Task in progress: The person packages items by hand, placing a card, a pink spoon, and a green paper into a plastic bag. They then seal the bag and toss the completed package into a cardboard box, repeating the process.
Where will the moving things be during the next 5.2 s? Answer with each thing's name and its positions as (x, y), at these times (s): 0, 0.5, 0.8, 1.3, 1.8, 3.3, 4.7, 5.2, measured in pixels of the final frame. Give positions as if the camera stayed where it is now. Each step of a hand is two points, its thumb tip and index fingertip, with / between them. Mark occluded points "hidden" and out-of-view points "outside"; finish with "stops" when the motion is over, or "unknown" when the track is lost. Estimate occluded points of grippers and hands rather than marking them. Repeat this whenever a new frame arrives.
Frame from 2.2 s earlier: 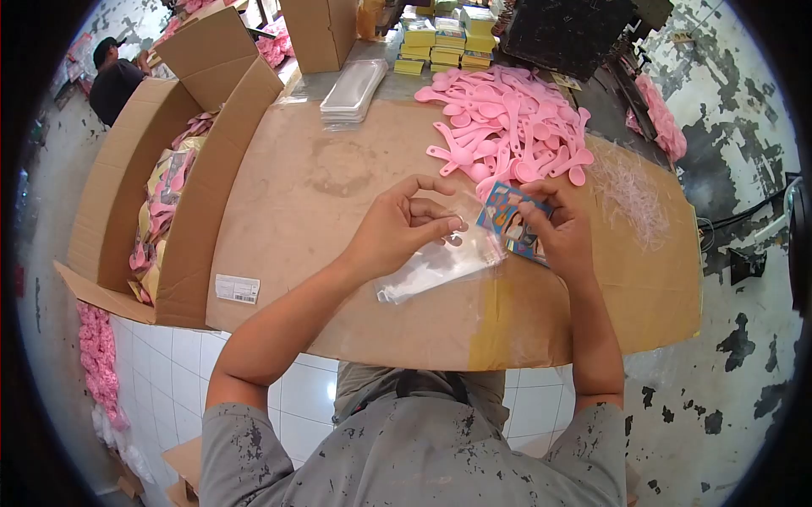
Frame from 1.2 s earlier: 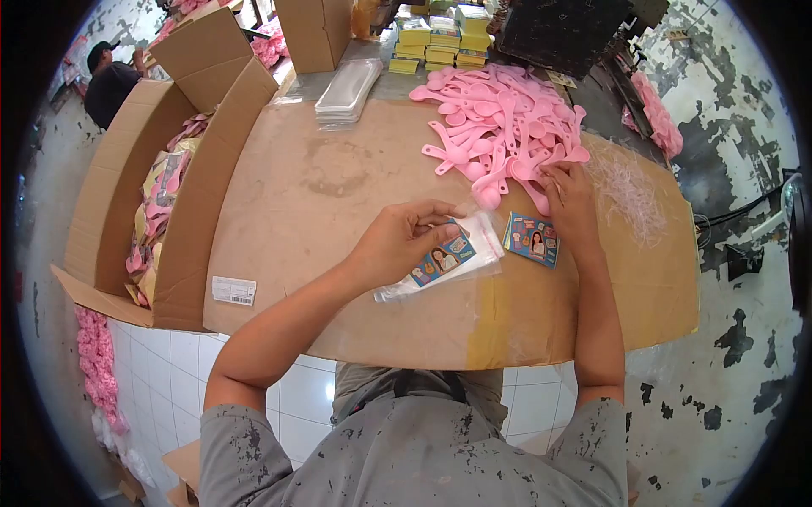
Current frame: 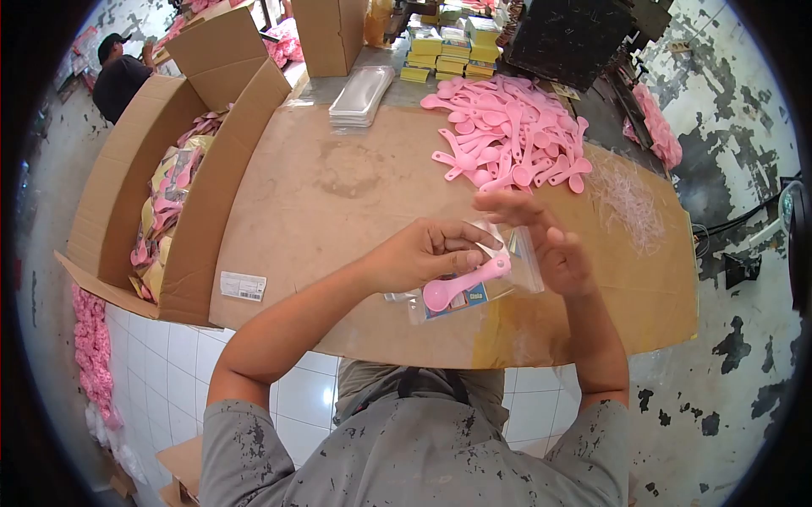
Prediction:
blue picture card with green back: (458, 290) (463, 283) (467, 277) (458, 289) (452, 290) (448, 253) (458, 242) (471, 253)
clear plastic bag: (467, 279) (484, 255) (472, 259) (463, 275) (454, 279) (448, 252) (458, 244) (469, 256)
pink plastic spoon: (464, 283) (499, 255) (482, 249) (477, 251) hidden (464, 223) (471, 216) (477, 222)
left hand: (479, 260)/(495, 250) (476, 271)/(495, 220) (479, 257)/(491, 218) (474, 247)/(487, 220) (467, 245)/(477, 212) (456, 206)/(464, 203) (454, 209)/(460, 204) (451, 222)/(459, 210)
right hand: (545, 239)/(491, 201) (520, 223)/(517, 209) (510, 212)/(505, 197) (500, 214)/(500, 191) (489, 217)/(487, 205) (647, 194)/(653, 184) (498, 234)/(491, 209) (495, 223)/(486, 215)

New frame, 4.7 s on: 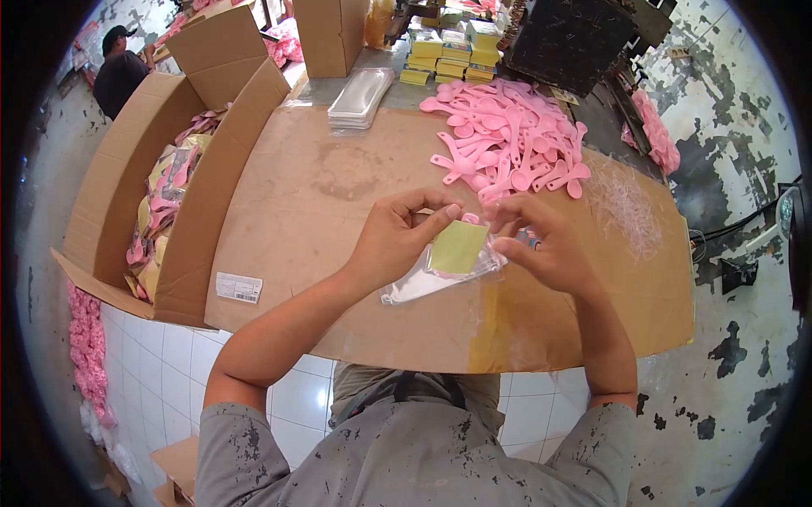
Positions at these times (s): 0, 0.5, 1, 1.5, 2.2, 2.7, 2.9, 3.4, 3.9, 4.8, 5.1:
blue picture card with green back: (457, 247) (469, 258) (471, 263) (464, 262) (451, 180) hidden hidden hidden hidden hidden hidden
clear plastic bag: (457, 248) (467, 261) (471, 264) (464, 263) (442, 177) hidden hidden hidden hidden hidden hidden
blue picture card with green back: (529, 255) (529, 255) (529, 255) (529, 255) (529, 255) (536, 249) (537, 243) (516, 237) (488, 252) (453, 263) (456, 271)
pink plastic spoon: (535, 203) (535, 203) (535, 203) (535, 203) (535, 203) (535, 203) (535, 203) (535, 203) (535, 203) (545, 196) (515, 215)
left hand: (453, 213)/(459, 209) (450, 226)/(458, 214) (448, 237)/(466, 224) (453, 231)/(460, 221) (415, 179)/(416, 174) (450, 238)/(450, 221) (446, 241)/(445, 231) (457, 227)/(455, 204) (466, 254)/(470, 226) (461, 236)/(468, 222) (466, 248)/(472, 232)
right hand: (497, 239)/(490, 214) (493, 228)/(485, 220) (500, 233)/(489, 225) (491, 238)/(484, 223) (523, 213)/(514, 191) (542, 243)/(545, 227) (548, 235)/(549, 220) (518, 230)/(513, 212) (496, 242)/(491, 223) (554, 205)/(555, 186) (517, 214)/(532, 164)

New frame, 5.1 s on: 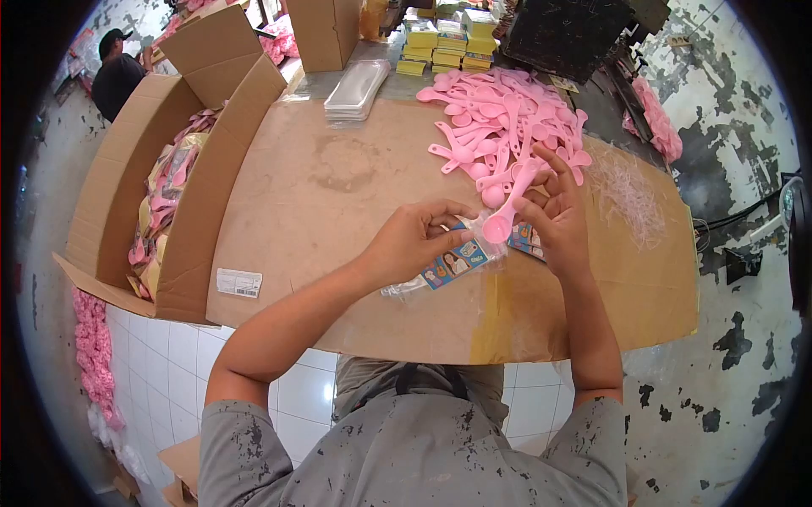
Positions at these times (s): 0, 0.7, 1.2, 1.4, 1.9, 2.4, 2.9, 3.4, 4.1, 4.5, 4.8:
blue picture card with green back: (453, 260) (454, 268) (457, 279) (471, 292) (473, 259) (474, 268) (454, 281) (461, 265) (466, 243) (472, 242) (475, 246)
clear plastic bag: (450, 259) (455, 265) (446, 279) (462, 293) (456, 267) (462, 268) (440, 282) (449, 271) (462, 248) (472, 243) (478, 247)
pink plastic spoon: (513, 202) (504, 209) (444, 284) (457, 295) (449, 283) (435, 294) (423, 303) (446, 299) (450, 275) (456, 276) (459, 279)
left hand: (465, 237)/(471, 220) (470, 235)/(477, 222) (475, 252)/(493, 229) (473, 249)/(494, 221) (464, 239)/(485, 216) (465, 230)/(482, 214) (458, 241)/(473, 205) (462, 224)/(471, 193) (461, 210)/(470, 198) (459, 213)/(468, 204) (457, 218)/(471, 207)
right hand: (515, 201)/(529, 150) (524, 197)/(532, 162) (495, 247)/(480, 235) (499, 259)/(501, 246) (496, 222)/(496, 189) (514, 181)/(519, 158) (477, 215)/(480, 200) (650, 189)/(650, 176) (485, 223)/(480, 204) (498, 216)/(493, 206) (505, 219)/(497, 212)

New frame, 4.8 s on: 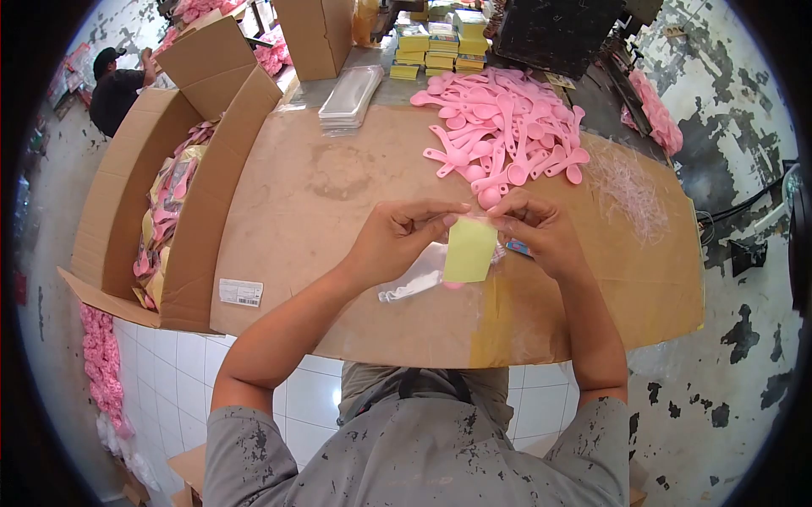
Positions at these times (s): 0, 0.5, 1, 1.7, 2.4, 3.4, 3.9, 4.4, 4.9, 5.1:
blue picture card with green back: (469, 250) (470, 250) (471, 221) hidden hidden hidden hidden hidden hidden hidden
clear plastic bag: (468, 252) (468, 254) (469, 226) hidden hidden hidden hidden hidden hidden hidden
blue picture card with green back: (519, 248) (519, 248) (524, 245) (530, 241) (486, 259) (485, 263) (503, 206) (474, 236) (448, 235) (431, 254)
clear plastic bag: hidden hidden (432, 274) (439, 255) (432, 236) (432, 236) (435, 247) (445, 256) (445, 245) (441, 252)
left hand: (450, 223)/(465, 211) (448, 222)/(461, 213) (454, 227)/(461, 206) (435, 239)/(432, 217) (427, 208)/(427, 209) (432, 199)/(433, 188) (449, 216)/(442, 181) (460, 248)/(468, 211) (452, 234)/(460, 202) (453, 234)/(463, 210)
right hand: (499, 222)/(491, 215) (497, 227)/(488, 213) (491, 228)/(484, 199) (541, 234)/(543, 217) (496, 251)/(488, 242) (496, 255)/(488, 248) (521, 200)/(519, 182) (487, 224)/(489, 207) (490, 223)/(483, 215) (484, 211)/(474, 192)

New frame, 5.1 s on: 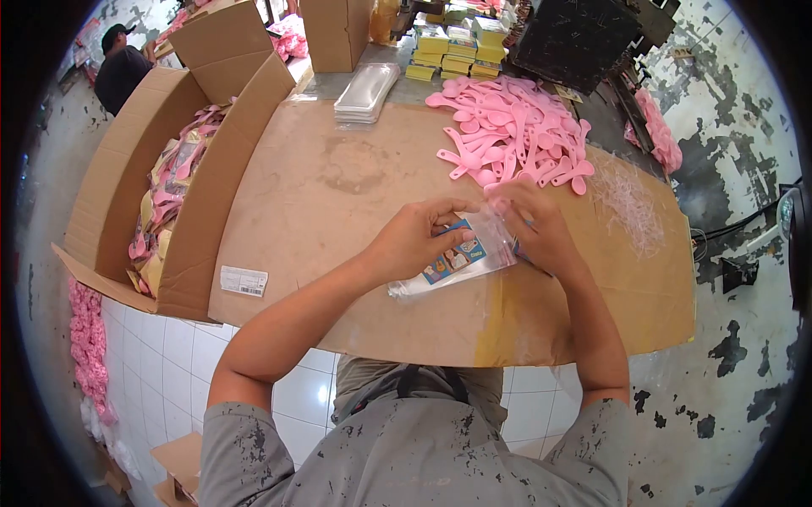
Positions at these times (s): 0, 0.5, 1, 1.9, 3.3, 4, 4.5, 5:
blue picture card with green back: (452, 251) (452, 249) (451, 272) hidden (467, 285) (475, 258) (479, 255) (486, 262)
clear plastic bag: (454, 251) (452, 249) (456, 267) (479, 251) (470, 275) (475, 253) (480, 248) (488, 254)
pink plastic spoon: hidden (519, 189) (499, 210) (492, 244) (471, 254) (479, 229) (473, 222) (477, 228)
left hand: (468, 234)/(478, 211) (469, 228)/(478, 209) (473, 236)/(482, 227) (467, 250)/(489, 212) (474, 235)/(490, 198) (471, 219)/(478, 195) (468, 216)/(475, 207) (466, 219)/(481, 215)
right hand: (498, 214)/(490, 195) (546, 165)/(549, 147) (521, 191)/(526, 172) (514, 229)/(511, 212) (655, 201)/(654, 191) (498, 232)/(494, 215) (504, 226)/(503, 214) (515, 226)/(510, 220)

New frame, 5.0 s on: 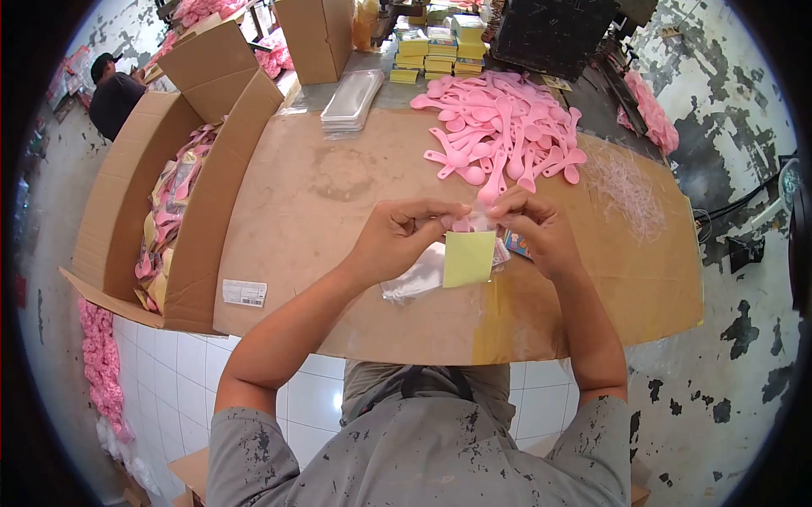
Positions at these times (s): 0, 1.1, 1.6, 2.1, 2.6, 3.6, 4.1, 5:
blue picture card with green back: (468, 259) (467, 257) (469, 249) (463, 239) (163, 168) hidden hidden hidden
clear plastic bag: (469, 251) (470, 248) (470, 240) (463, 231) (163, 168) hidden hidden hidden
pink plastic spoon: (462, 226) (459, 219) (458, 211) (448, 195) hidden hidden hidden hidden
blue picture card with green back: (518, 243) (518, 243) (518, 243) (518, 243) (518, 243) (532, 235) (520, 212) (445, 243)
clear plastic bag: hidden hidden hidden (421, 271) (421, 271) (437, 254) (440, 258) (432, 236)
left hand: (448, 217)/(464, 212) (455, 229)/(466, 205) (453, 239)/(464, 194) (445, 230)/(456, 180) (317, 130)/(319, 117) (439, 224)/(441, 215) (449, 217)/(450, 203) (450, 223)/(450, 194)
right hand: (500, 221)/(495, 215) (490, 233)/(491, 197) (504, 215)/(491, 184) (537, 187)/(513, 185) (574, 183)/(557, 184) (551, 237)/(552, 223) (534, 204)/(532, 193) (476, 244)/(473, 223)

